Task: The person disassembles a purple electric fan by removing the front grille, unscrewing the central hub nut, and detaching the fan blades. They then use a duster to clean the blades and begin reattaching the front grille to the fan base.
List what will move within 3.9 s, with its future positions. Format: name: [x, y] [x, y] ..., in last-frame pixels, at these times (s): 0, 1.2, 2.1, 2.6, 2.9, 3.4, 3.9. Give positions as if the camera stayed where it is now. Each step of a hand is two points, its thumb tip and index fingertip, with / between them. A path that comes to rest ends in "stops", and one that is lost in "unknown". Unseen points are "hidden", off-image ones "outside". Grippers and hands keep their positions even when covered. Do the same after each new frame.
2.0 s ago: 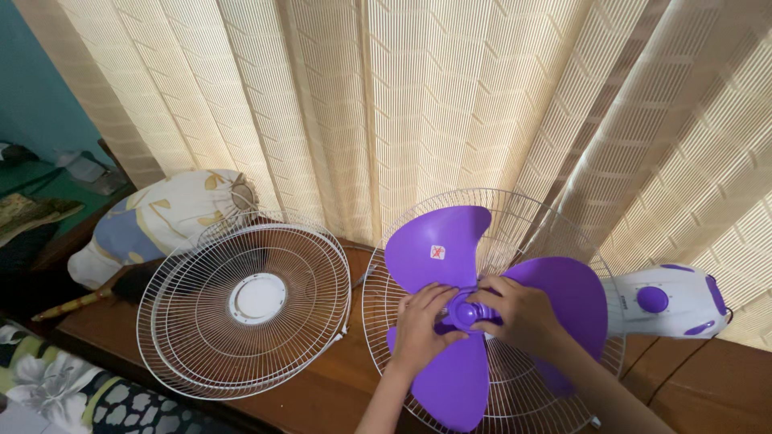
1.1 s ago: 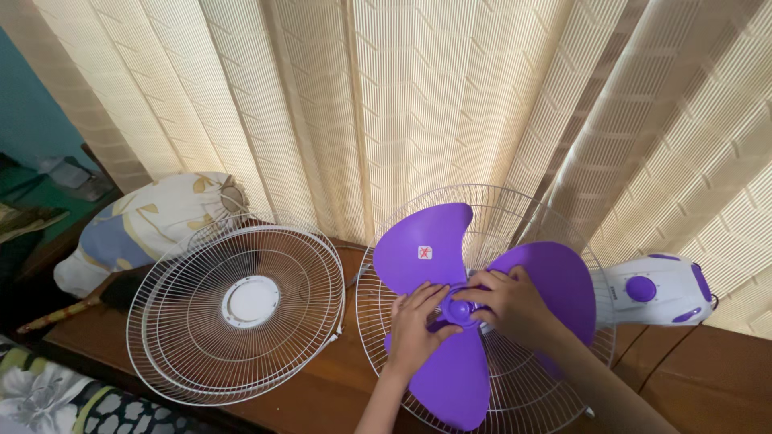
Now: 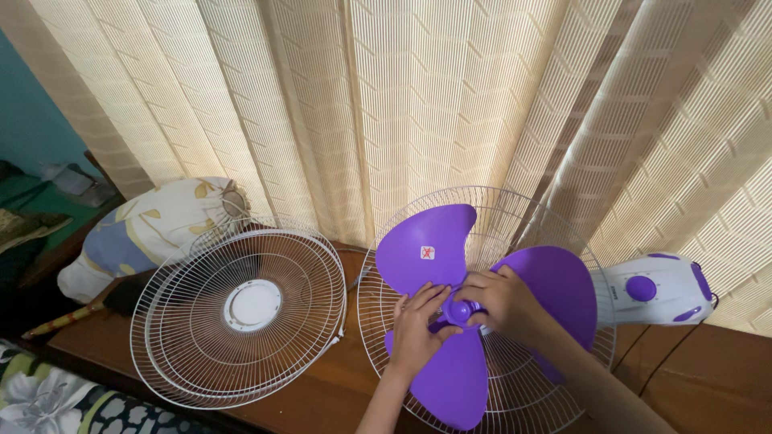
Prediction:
right hand: [466, 326]/[456, 299] [466, 326]/[471, 301] [463, 329]/[468, 302] [465, 337]/[461, 291] [470, 331]/[449, 296] [459, 330]/[473, 300] [474, 325]/[450, 295]

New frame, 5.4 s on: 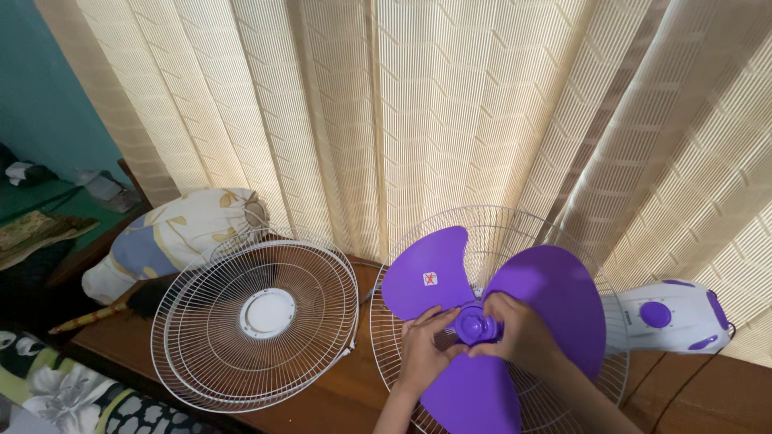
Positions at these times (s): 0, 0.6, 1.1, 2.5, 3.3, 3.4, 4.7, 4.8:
right hand: [471, 353]/[485, 313] [479, 347]/[473, 316] [475, 351]/[477, 311] [479, 347]/[464, 316] [485, 347]/[466, 311] [484, 345]/[468, 314] [461, 353]/[478, 315] [458, 354]/[475, 309]

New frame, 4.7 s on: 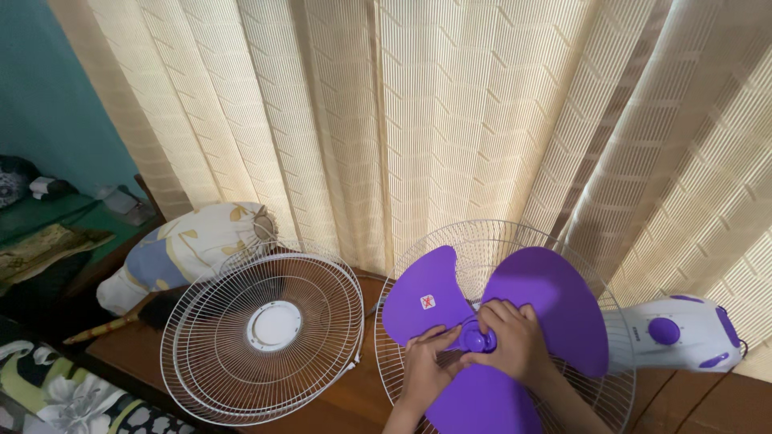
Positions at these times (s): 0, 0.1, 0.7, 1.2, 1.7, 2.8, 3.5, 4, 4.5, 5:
right hand: [464, 366]/[482, 328] [461, 367]/[478, 322] [472, 358]/[481, 329] [483, 365]/[468, 317] [473, 367]/[482, 330] [477, 366]/[470, 318] [468, 362]/[485, 327] [483, 358]/[472, 329] [471, 366]/[478, 325] [475, 360]/[477, 331]

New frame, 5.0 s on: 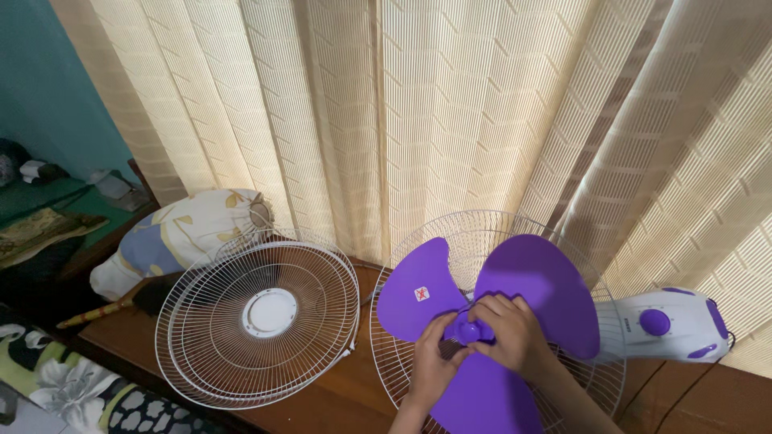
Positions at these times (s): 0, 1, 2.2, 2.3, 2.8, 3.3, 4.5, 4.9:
purple hub nut: [472, 328] [470, 328] [469, 331] [470, 333] [467, 339] [455, 350] [314, 373] [277, 355]
left hand: [472, 350]/[455, 313] [466, 352]/[459, 317] [472, 357]/[454, 319] [473, 357]/[454, 319] [471, 353]/[450, 316] [446, 367]/[442, 341] [295, 383]/[294, 378] [263, 364]/[258, 360]
right hand: [470, 349]/[473, 320] [458, 343]/[474, 322] [471, 354]/[472, 317] [474, 359]/[471, 315] [466, 359]/[467, 314] [467, 371]/[467, 351] [327, 378]/[325, 364] [286, 355]/[282, 337]

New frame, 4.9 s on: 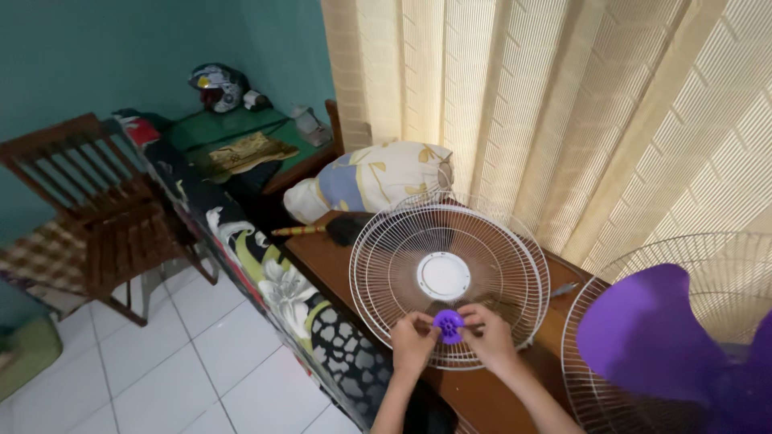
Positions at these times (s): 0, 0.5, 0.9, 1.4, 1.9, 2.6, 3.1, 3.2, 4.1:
left hand: [437, 330]/[432, 324] [435, 335]/[432, 327] [435, 332]/[430, 326] [553, 347]/[545, 321] [668, 408]/[658, 379] [683, 419]/[667, 397] [683, 429]/[668, 395] [684, 425]/[668, 390] [700, 388]/[652, 342]
right hand: [461, 330]/[459, 311] [456, 332]/[456, 321] [463, 339]/[462, 325] [612, 383]/[619, 367] outside [771, 404]/outside [742, 388]/outside [744, 393]/outside [760, 387]/outside

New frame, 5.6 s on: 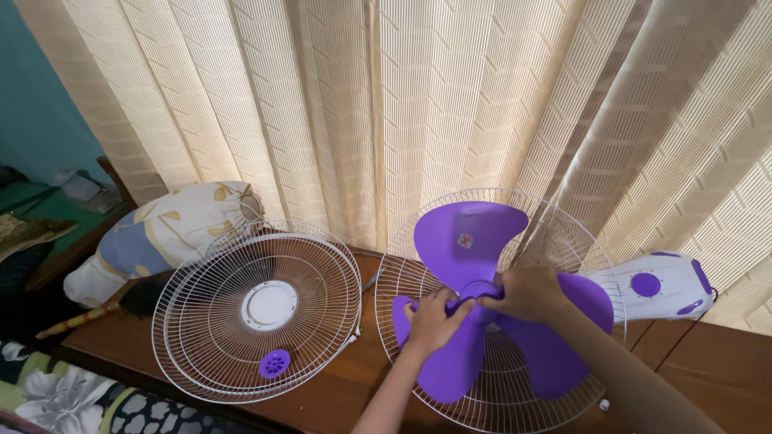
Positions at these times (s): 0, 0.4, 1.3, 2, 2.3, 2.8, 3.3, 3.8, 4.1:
left hand: [474, 303]/[458, 296] [477, 302]/[461, 300] [476, 299]/[466, 295] [470, 297]/[461, 296] [468, 298]/[464, 294] [471, 300]/[464, 289] [464, 303]/[463, 297] [469, 310]/[468, 312] [466, 314]/[464, 310]
right hand: [481, 306]/[504, 297] [479, 306]/[504, 296] [483, 305]/[503, 296] [517, 305]/[515, 292] [517, 306]/[508, 299] [521, 301]/[516, 288] [522, 290]/[515, 267] [503, 302]/[519, 295] [495, 346]/[515, 319]

